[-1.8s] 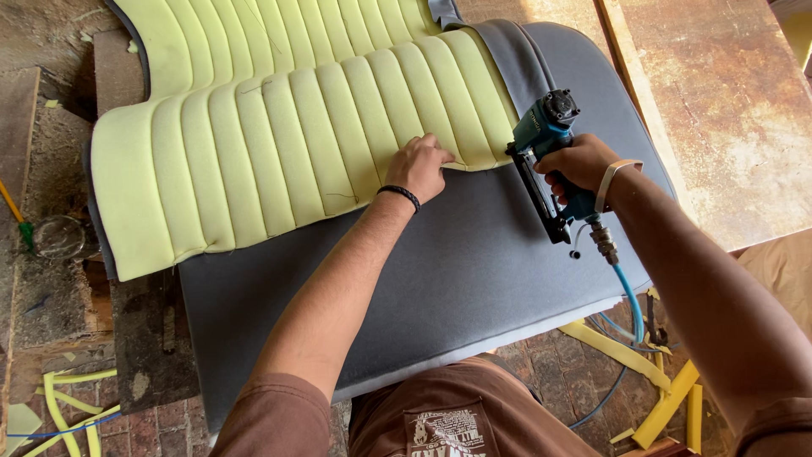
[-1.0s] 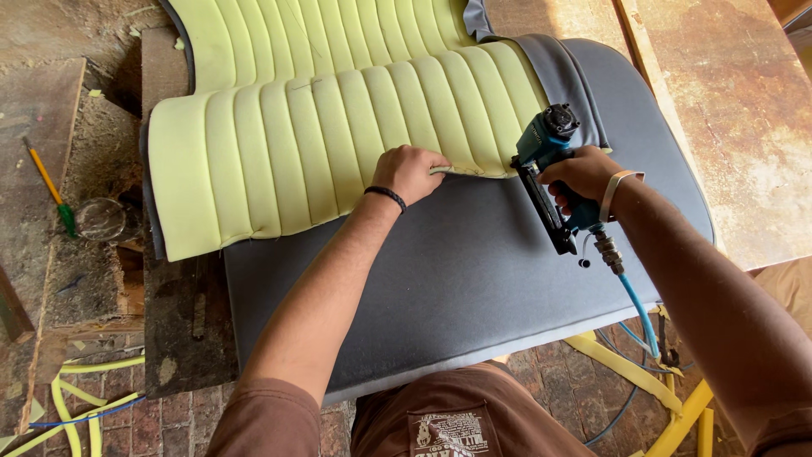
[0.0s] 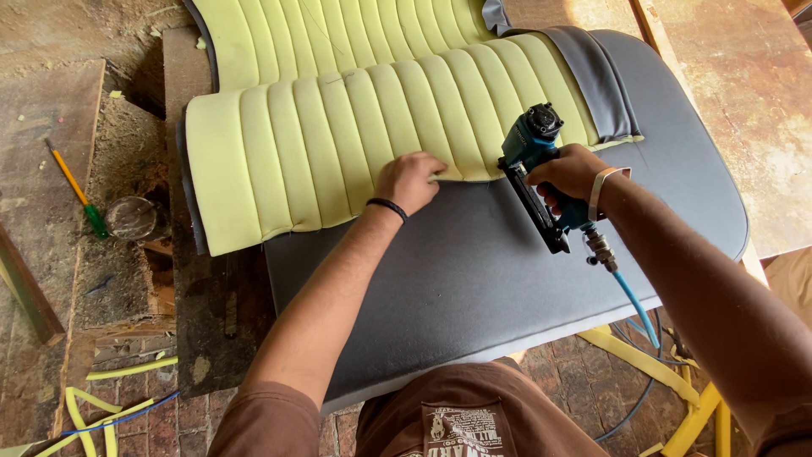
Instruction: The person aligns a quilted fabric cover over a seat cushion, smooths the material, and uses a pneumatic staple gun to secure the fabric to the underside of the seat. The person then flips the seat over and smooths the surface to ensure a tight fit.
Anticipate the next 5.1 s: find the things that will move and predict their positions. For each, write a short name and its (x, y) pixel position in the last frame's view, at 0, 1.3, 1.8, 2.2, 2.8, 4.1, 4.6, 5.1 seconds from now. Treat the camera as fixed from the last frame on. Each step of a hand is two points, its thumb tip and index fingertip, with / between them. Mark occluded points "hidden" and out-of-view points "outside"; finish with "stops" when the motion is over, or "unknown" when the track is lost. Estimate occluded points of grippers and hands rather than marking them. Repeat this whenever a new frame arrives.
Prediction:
blue pneumatic staple gun: (540, 169) (495, 182) (463, 195) (443, 201) (426, 206) (365, 223) (388, 246) (549, 312)
left hand: (433, 181)/(446, 171) (397, 178)/(398, 167) (384, 203)/(390, 185) (385, 206)/(387, 195) (353, 195)/(354, 183) (344, 180)/(351, 169) (332, 176)/(338, 167) (308, 178)/(313, 167)
right hand: (528, 180)/(536, 186) (479, 191)/(487, 197) (454, 204)/(464, 213) (432, 214)/(441, 224) (414, 221)/(422, 229) (357, 240)/(368, 253) (375, 262)/(387, 267) (529, 319)/(537, 323)

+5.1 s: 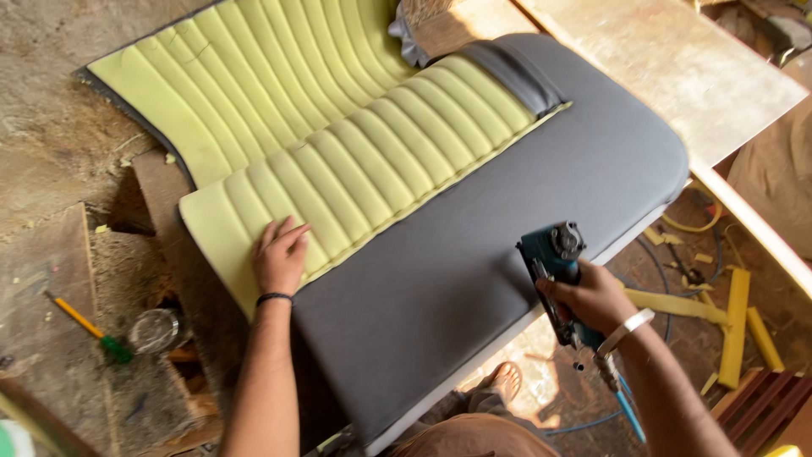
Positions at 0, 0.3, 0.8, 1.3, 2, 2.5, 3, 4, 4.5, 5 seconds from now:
blue pneumatic staple gun: (558, 273) (653, 263) (680, 182) (637, 98) (579, 87) (577, 86) (576, 89) (596, 80) (601, 101) (632, 89)
gray quilted cover with yellow foam backing: (343, 133) (344, 128) (351, 122) (363, 115) (378, 140) (373, 146) (372, 146) (386, 121) (401, 114) (391, 101)
left hand: (304, 237)/(306, 227) (343, 238)/(311, 223) (532, 166)/(513, 142) (561, 119)/(545, 126) (534, 125)/(535, 123) (536, 122)/(539, 121) (522, 117)/(526, 107) (508, 129)/(514, 122) (521, 129)/(522, 121) (465, 193)/(428, 189)
right hand: (544, 286)/(552, 287) (631, 276)/(640, 278) (677, 210)/(683, 209) (642, 122)/(643, 112) (593, 104)/(590, 99) (595, 103)/(597, 97) (596, 104)/(592, 101) (593, 102)/(590, 89) (588, 107)/(580, 93) (528, 168)/(505, 132)

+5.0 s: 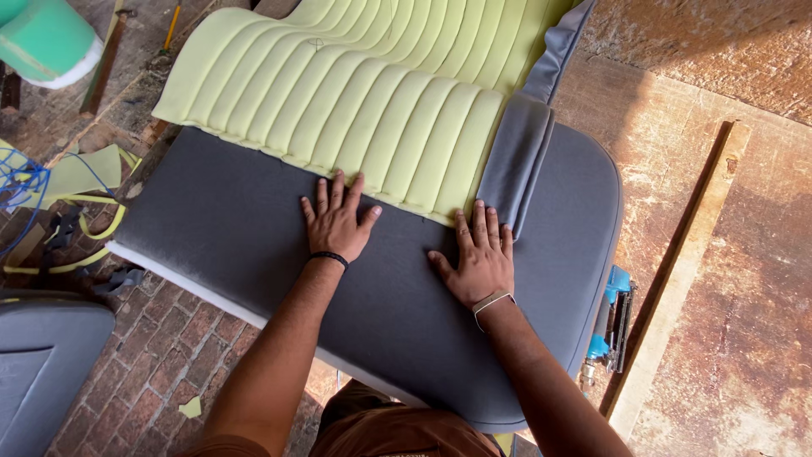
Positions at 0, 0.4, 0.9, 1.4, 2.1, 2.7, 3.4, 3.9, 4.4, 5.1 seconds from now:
gray quilted cover with yellow foam backing: (387, 76) (381, 70) (375, 67) (374, 64) (370, 68) (361, 64) (363, 59) (376, 63) stops
left hand: (381, 210)/(363, 175) (361, 168)/(348, 132) (379, 159)/(369, 121) (374, 158)/(364, 122) (377, 192)/(349, 146) (362, 196)/(352, 150) (305, 127)/(299, 90) (319, 84)/(311, 50) (343, 81)/(331, 49) (352, 80)/(349, 62)
right hand: (433, 252)/(463, 209) (444, 246)/(479, 208) (436, 227)/(487, 203) (430, 229)/(480, 201) (405, 191)/(433, 150) (426, 184)/(450, 152) (364, 187)/(403, 160) (394, 125)/(428, 97) (404, 122)/(429, 98) (406, 118)/(431, 97)

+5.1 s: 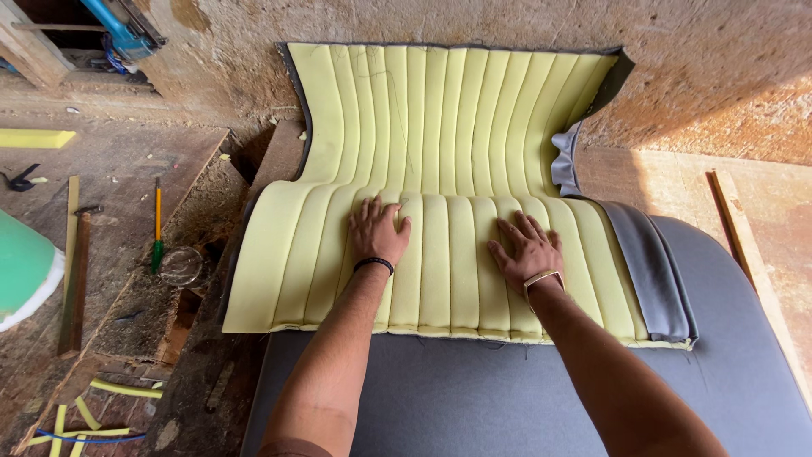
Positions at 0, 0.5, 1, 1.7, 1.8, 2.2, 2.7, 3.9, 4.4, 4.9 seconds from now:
gray quilted cover with yellow foam backing: (438, 199) (437, 198) (435, 199) (437, 200) (436, 200) (447, 199) (527, 266) (619, 395) (601, 379) outside
left hand: (408, 221)/(395, 203) (453, 251)/(425, 219) (449, 250)/(424, 219) (432, 249)/(408, 220) (429, 250)/(405, 222) (432, 298)/(406, 270) (394, 390)/(391, 371) outside outside outside
right hand: (490, 245)/(502, 218) (490, 245)/(502, 219) (489, 246)/(501, 219) (622, 246)/(653, 233) (628, 237)/(636, 239) (654, 228)/(624, 232) outside/(748, 357) outside outside outside

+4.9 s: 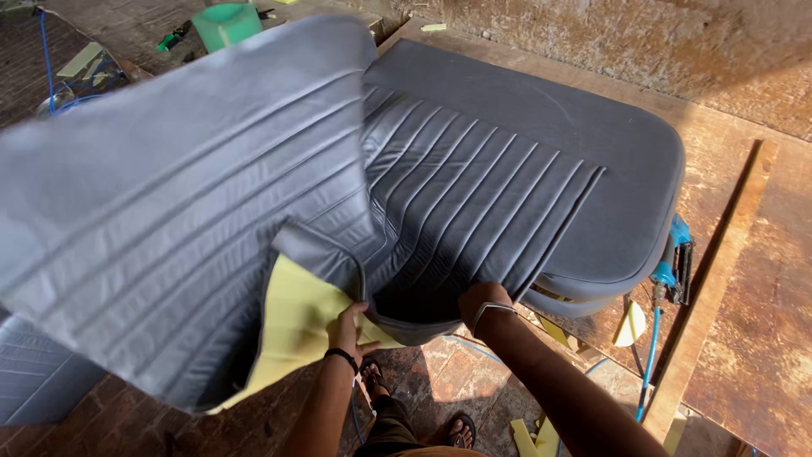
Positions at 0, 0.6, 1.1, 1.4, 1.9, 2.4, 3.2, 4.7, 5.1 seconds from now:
gray quilted cover with yellow foam backing: (336, 222) (403, 205) (415, 173) (415, 173) (393, 169) (407, 186) (429, 178) (446, 208) (450, 206)
left hand: (364, 301)/(356, 309) (372, 341)/(374, 342) (339, 259)/(344, 258) (329, 192)/(333, 188) (280, 117)/(268, 133) (291, 164)/(278, 182) (445, 125)/(461, 109) (599, 207)/(624, 187) (597, 201)/(623, 182)
right hand: (475, 315)/(480, 315) (443, 313)/(430, 293) (423, 216)/(424, 204) (460, 150)/(464, 145) (378, 107)/(373, 100) (353, 111)/(354, 98) (319, 192)/(328, 169) (575, 276)/(584, 283) (575, 322)/(576, 327)

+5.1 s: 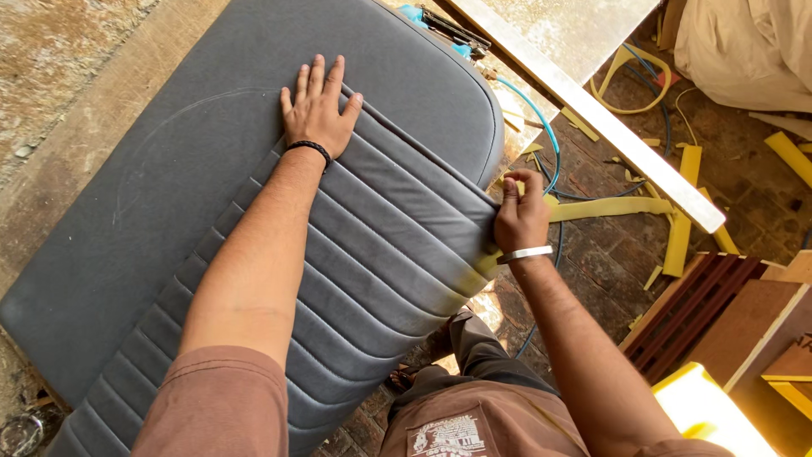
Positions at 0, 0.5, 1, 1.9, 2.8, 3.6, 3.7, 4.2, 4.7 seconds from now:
gray quilted cover with yellow foam backing: (330, 286) (288, 275) (263, 316) (288, 310) (305, 303) (280, 317) (283, 313) (289, 312) (249, 334)
left hand: (358, 99)/(339, 58) (414, 141)/(385, 92) (475, 206)/(467, 149) (220, 276)/(176, 265) (218, 296)/(177, 283) (109, 372)/(121, 368) (106, 363)/(127, 361) (103, 359)/(133, 352) (164, 428)/(188, 422)
right hand: (509, 178)/(511, 177) (496, 172)/(498, 164) (493, 162)/(503, 153) (311, 166)/(305, 106) (205, 285)/(189, 264) (199, 284)/(189, 264) (201, 283)/(190, 263) (195, 285)/(174, 255) (158, 453)/(126, 414)

